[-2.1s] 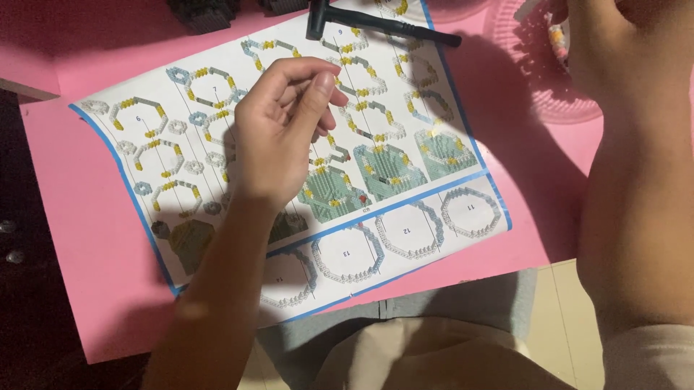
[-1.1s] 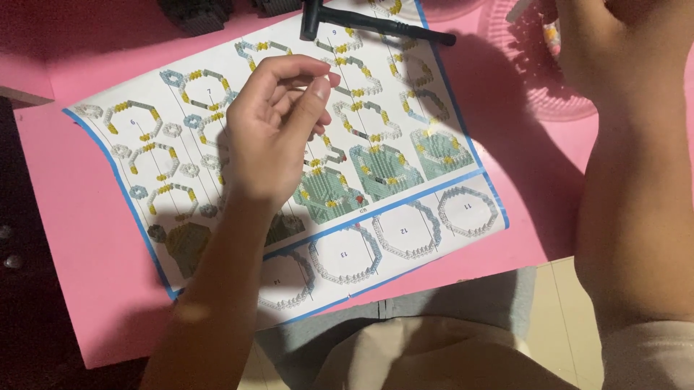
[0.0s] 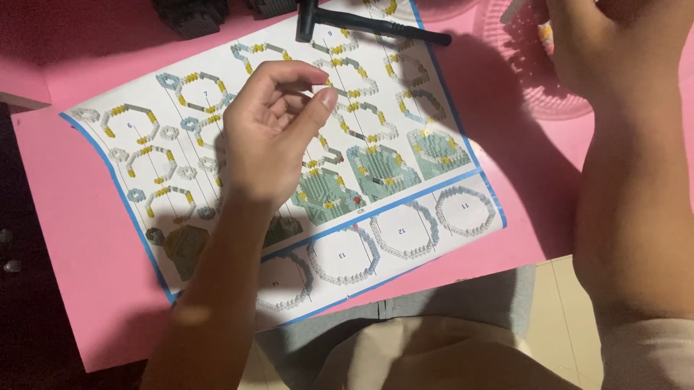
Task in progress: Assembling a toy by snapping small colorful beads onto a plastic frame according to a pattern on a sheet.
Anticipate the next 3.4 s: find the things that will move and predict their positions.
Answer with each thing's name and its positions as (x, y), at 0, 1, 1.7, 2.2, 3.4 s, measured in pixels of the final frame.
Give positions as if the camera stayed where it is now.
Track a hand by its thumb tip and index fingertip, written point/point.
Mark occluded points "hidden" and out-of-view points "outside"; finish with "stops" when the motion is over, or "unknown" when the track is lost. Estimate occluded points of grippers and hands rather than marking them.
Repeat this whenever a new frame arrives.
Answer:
left hand: (330, 98)/(321, 79) (311, 82)/(324, 109) (295, 73)/(309, 128) (307, 79)/(321, 116) (321, 88)/(326, 120)
right hand: outside/(568, 24) outside/(576, 19) outside/(565, 27) outside/(571, 30) outside/(584, 27)

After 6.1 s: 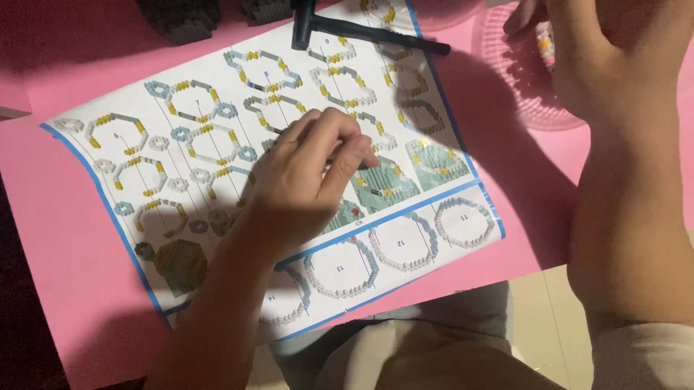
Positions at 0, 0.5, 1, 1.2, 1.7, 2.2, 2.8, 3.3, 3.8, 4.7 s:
left hand: (360, 145)/(360, 159) (348, 132)/(346, 147) (361, 149)/(365, 164) (363, 148)/(367, 162) (352, 139)/(351, 150) (339, 128)/(340, 145) (330, 121)/(324, 139) (330, 122)/(328, 136) (346, 134)/(344, 148) (335, 127)/(334, 140)

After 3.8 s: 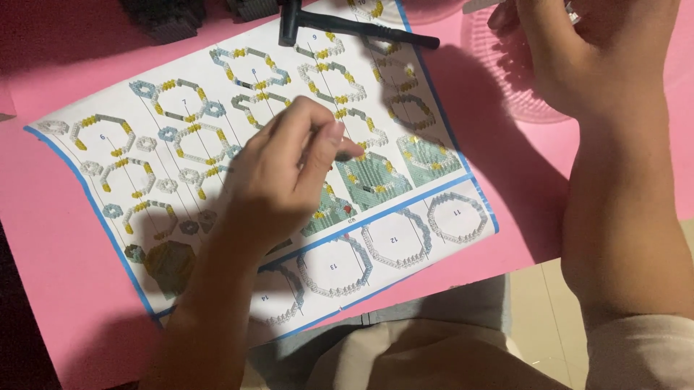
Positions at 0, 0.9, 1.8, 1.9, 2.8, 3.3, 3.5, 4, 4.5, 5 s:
white and yellow bead chain: (479, 5) (480, 5) (497, 13) (499, 15) (407, 86) (398, 135) (409, 155) (408, 181) (412, 185) (412, 185)
small yellow bead piece: hidden hidden hidden hidden hidden hidden hidden outside (433, 44) hidden
left hand: (333, 131)/(333, 145) (322, 124)/(322, 137) (341, 131)/(335, 134) (347, 138)/(335, 137) (331, 116)/(341, 80) (346, 134)/(359, 125) (362, 152)/(374, 136) (375, 164)/(370, 154) (366, 141)/(370, 127) (313, 105)/(318, 96)

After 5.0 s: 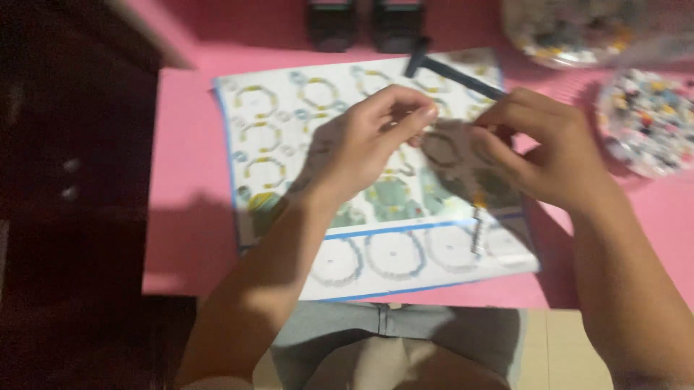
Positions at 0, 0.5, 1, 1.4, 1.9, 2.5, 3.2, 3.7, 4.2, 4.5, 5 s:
white and yellow bead chain: (479, 200) (479, 190) (483, 167) (467, 168) (475, 170) (477, 171) (476, 172) (589, 82) hidden hidden hidden
small yellow bead piece: hidden hidden hidden (452, 134) (449, 136) (451, 138) (450, 139) (431, 114) stops
left hand: (428, 119)/(431, 115) (427, 121)/(432, 110) (447, 139)/(454, 132) (446, 145)/(455, 131) (445, 146)/(454, 135) (448, 148)/(456, 137) (444, 148)/(454, 137) (423, 127)/(432, 115) stops
right hand: (471, 137)/(471, 132) (470, 174)/(462, 157) (472, 144)/(464, 127) (465, 142)/(459, 135) (463, 141)/(459, 145) (460, 143)/(459, 145) (458, 144)/(458, 146) (640, 61)/(620, 88) (689, 78)/(673, 77) (669, 91)/(661, 80) (653, 107)/(646, 81)

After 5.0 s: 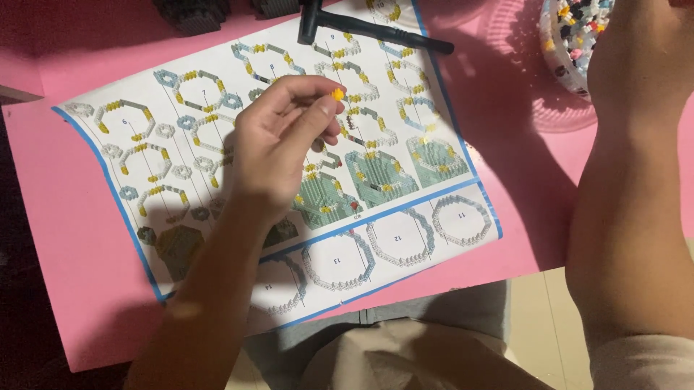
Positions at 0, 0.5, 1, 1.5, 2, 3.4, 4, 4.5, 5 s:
white and yellow bead chain: hidden hidden (438, 40) (465, 36) (375, 152) (374, 163) stops
small yellow bead piece: (338, 94) (339, 91) (319, 75) (322, 78) (354, 108) (363, 122) stops
left hand: (326, 106)/(337, 93) (326, 102)/(340, 89) (309, 88)/(319, 74) (310, 90)/(320, 77) (344, 120)/(356, 106) (357, 126)/(366, 119) stops
right hand: (610, 17)/outside (620, 31)/outside outside/(493, 21) outside/(521, 22) (389, 104)/(374, 116) (378, 121)/(380, 129) (374, 120)/(376, 128) stops

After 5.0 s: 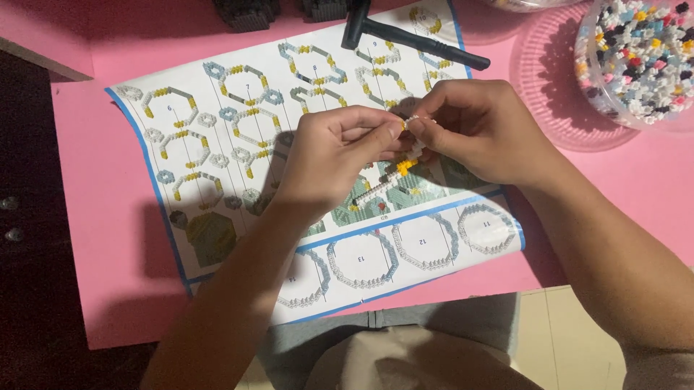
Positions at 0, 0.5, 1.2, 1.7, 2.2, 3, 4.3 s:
white and yellow bead chain: (407, 166) (407, 166) (418, 174) (421, 186) (410, 186) (379, 175) (390, 153)
small yellow bead piece: (403, 125) (403, 127) (409, 133) (416, 142) hidden hidden hidden
left hand: (398, 130)/(405, 124) (399, 131)/(407, 127) (411, 151)/(414, 131) (409, 151)/(415, 146) (403, 147)/(403, 149) (378, 132)/(370, 140) (379, 123)/(381, 122)
right hand: (410, 126)/(414, 137) (410, 127)/(418, 136) (432, 127)/(431, 134) (428, 140)/(427, 147) (421, 142)/(412, 154) (511, 29)/(496, 43) (461, 60)/(457, 44)

